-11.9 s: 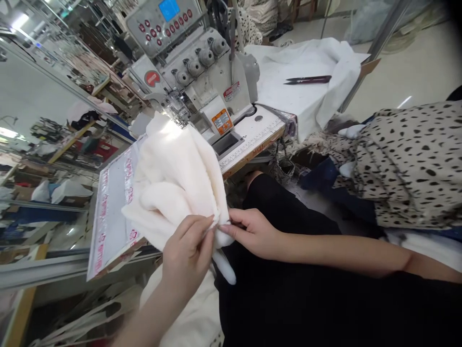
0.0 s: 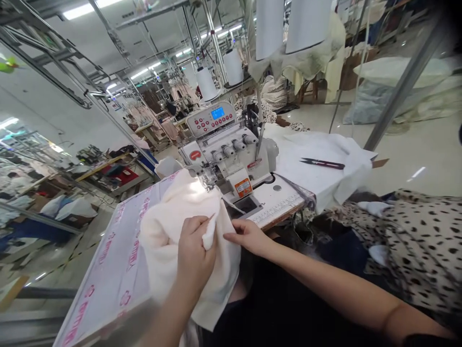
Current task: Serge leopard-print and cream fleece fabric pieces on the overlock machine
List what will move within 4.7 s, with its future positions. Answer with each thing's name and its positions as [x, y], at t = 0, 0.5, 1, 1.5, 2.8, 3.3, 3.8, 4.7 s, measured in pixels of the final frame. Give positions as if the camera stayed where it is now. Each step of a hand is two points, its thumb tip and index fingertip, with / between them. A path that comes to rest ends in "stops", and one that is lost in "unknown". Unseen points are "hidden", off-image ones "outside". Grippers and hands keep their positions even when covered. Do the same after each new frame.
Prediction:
cream fleece and leopard-print garment piece: [186, 236] [187, 227] [187, 223] [184, 223] [180, 229] [170, 234] [171, 234] [186, 220]
left hand: [213, 230]/[218, 224] [218, 235]/[229, 220] [217, 227]/[224, 212] [214, 222]/[223, 208] [220, 261]/[220, 244] [209, 264]/[211, 244] [187, 255]/[192, 244] [220, 243]/[226, 231]
right hand: [225, 236]/[225, 236] [225, 231]/[227, 234] [224, 227]/[230, 231] [224, 224]/[231, 230] unknown

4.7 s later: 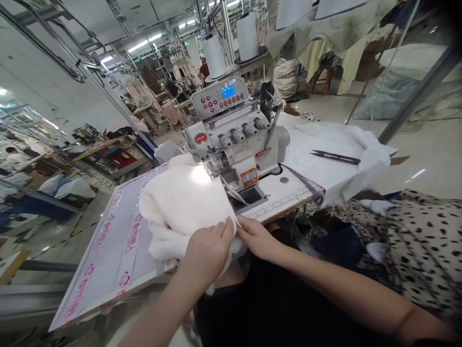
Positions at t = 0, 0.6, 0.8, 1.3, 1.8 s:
cream fleece and leopard-print garment piece: [188, 207] [196, 225] [203, 245] [205, 248] [203, 262]
left hand: [223, 232]/[231, 221] [167, 300]/[178, 283] outside/[222, 323] outside outside
right hand: [229, 226]/[222, 228] [246, 306]/[241, 301] outside outside outside

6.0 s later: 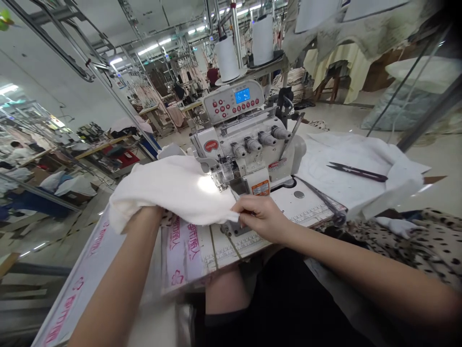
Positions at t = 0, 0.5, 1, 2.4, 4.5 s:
cream fleece and leopard-print garment piece: [173, 190] [170, 200] [169, 200] [120, 253] outside
right hand: [243, 215]/[234, 220] [238, 211]/[229, 208] [236, 213]/[233, 216] [253, 224]/[252, 225] [187, 297]/[201, 295]

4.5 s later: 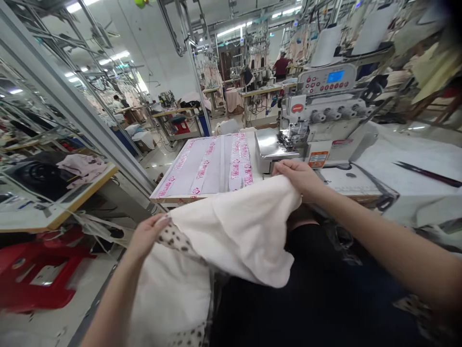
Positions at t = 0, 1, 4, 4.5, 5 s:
cream fleece and leopard-print garment piece: [235, 229] [158, 313] hidden hidden hidden
plain cream fleece panel: hidden hidden outside [459, 276] [358, 261]
left hand: [176, 219]/[176, 218] outside unknown

